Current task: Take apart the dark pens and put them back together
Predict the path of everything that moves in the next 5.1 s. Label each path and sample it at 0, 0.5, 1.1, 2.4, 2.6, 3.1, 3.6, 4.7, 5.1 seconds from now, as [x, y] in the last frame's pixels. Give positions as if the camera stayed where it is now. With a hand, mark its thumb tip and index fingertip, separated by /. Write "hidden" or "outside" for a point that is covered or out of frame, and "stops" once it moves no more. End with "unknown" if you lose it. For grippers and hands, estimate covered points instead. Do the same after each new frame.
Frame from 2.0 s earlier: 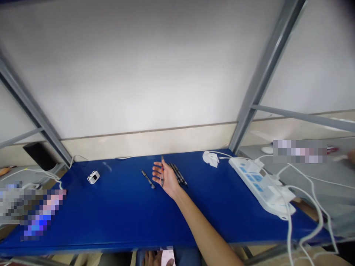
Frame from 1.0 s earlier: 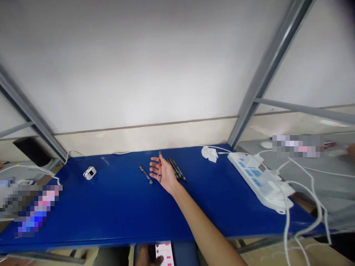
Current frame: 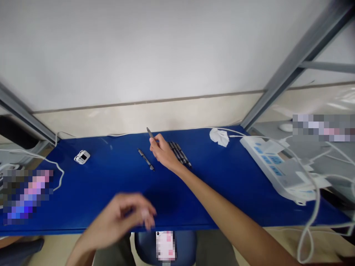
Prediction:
dark retractable pen: [154, 140] [151, 145] [146, 144] [149, 147] [148, 146] [148, 145] [147, 145] [152, 145] [153, 144]
left hand: [148, 206]/[154, 210] [146, 140]/[148, 139] [142, 141]/[141, 138] [150, 147]/[148, 143] [150, 147]/[148, 142] [148, 145]/[145, 141] [146, 145]/[144, 139] [151, 149]/[150, 145] [152, 149]/[151, 145]
right hand: [150, 138]/[153, 145] [151, 146]/[152, 151] [151, 146]/[156, 149] [151, 149]/[153, 150] [150, 149]/[153, 148] [151, 148]/[151, 149] [151, 147]/[152, 148] [156, 138]/[155, 140] [157, 138]/[156, 135]

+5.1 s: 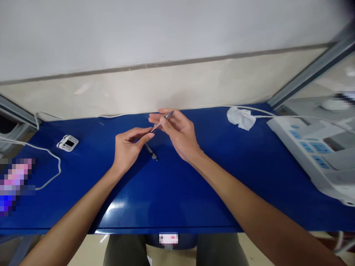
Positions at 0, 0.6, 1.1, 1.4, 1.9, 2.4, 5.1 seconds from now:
dark retractable pen: [156, 126] [181, 126] [185, 129] [184, 128] [159, 122] [142, 143] [140, 143]
dark retractable pen: [149, 149] [149, 149] [149, 149] [149, 149] [147, 149] [138, 152] [136, 149]
left hand: [155, 134]/[153, 128] [138, 121]/[141, 123] [132, 118]/[137, 120] [128, 117]/[132, 118] [143, 132]/[139, 126] [143, 132]/[140, 127] unknown
right hand: [163, 118]/[161, 114] [192, 98]/[183, 114] [196, 104]/[193, 117] [197, 103]/[193, 116] [158, 124]/[154, 125] [153, 140]/[153, 134] [174, 109]/[169, 121]

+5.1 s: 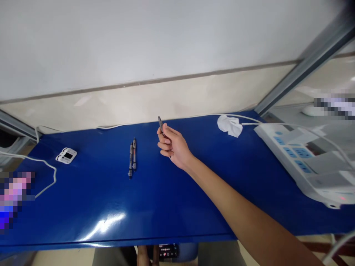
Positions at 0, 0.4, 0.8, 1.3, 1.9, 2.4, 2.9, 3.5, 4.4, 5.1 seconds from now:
dark retractable pen: [164, 135] [163, 135] [163, 139] [152, 138] [154, 137] [149, 135] [151, 132] [146, 133] stops
right hand: [163, 123]/[161, 133] [160, 125]/[163, 135] [159, 127]/[160, 138] [153, 134]/[153, 144] [151, 137]/[152, 146] [152, 139]/[154, 141] [154, 137]/[155, 139] [156, 136]/[151, 134] [155, 138]/[154, 134] [155, 138]/[155, 138]

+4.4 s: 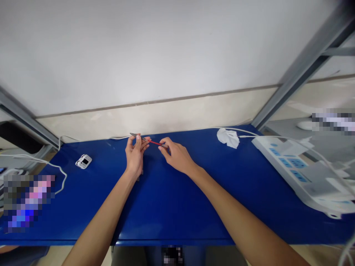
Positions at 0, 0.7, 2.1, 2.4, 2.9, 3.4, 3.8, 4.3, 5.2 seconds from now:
dark retractable pen: [153, 143] [155, 144] [157, 144] [158, 144] [156, 142] [155, 144] [154, 143] [165, 142] [183, 147]
left hand: [139, 135]/[140, 135] [147, 137]/[147, 139] [157, 143]/[155, 138] [156, 142]/[154, 139] [155, 142]/[152, 136] [152, 140]/[151, 140] [151, 140]/[151, 139] [164, 150]/[162, 144] [148, 138]/[149, 138]
right hand: [161, 147]/[160, 144] [161, 147]/[161, 147] [159, 146]/[160, 147] [159, 148]/[160, 147] [160, 146]/[160, 148] [160, 146]/[159, 148] [161, 141]/[160, 145] [169, 134]/[165, 135] [194, 126]/[191, 139]

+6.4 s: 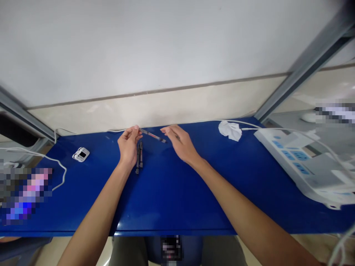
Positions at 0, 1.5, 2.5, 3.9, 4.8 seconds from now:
dark retractable pen: [153, 135] [146, 161] stops
dark retractable pen: hidden [171, 134] [158, 138] [160, 137] [157, 136]
left hand: [138, 126]/[138, 128] [154, 137]/[155, 134] [155, 132]/[155, 135] [158, 135]/[155, 139] [154, 133]/[150, 137]
right hand: [169, 129]/[163, 133] [167, 133]/[168, 135] [156, 143]/[158, 144] [159, 141]/[158, 141] [159, 140]/[160, 142]

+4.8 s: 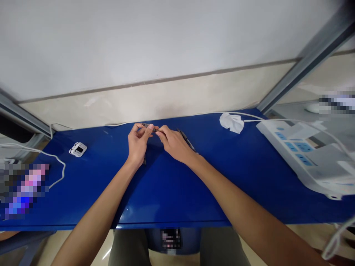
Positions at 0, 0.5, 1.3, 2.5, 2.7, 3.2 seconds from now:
left hand: [153, 126]/[148, 130] [153, 125]/[149, 130] [140, 120]/[140, 124] [131, 119]/[132, 123] [133, 119]/[134, 123] [153, 125]/[152, 128]
right hand: [158, 133]/[159, 135] [158, 134]/[159, 133] [160, 133]/[153, 129] [160, 131]/[158, 132] stops

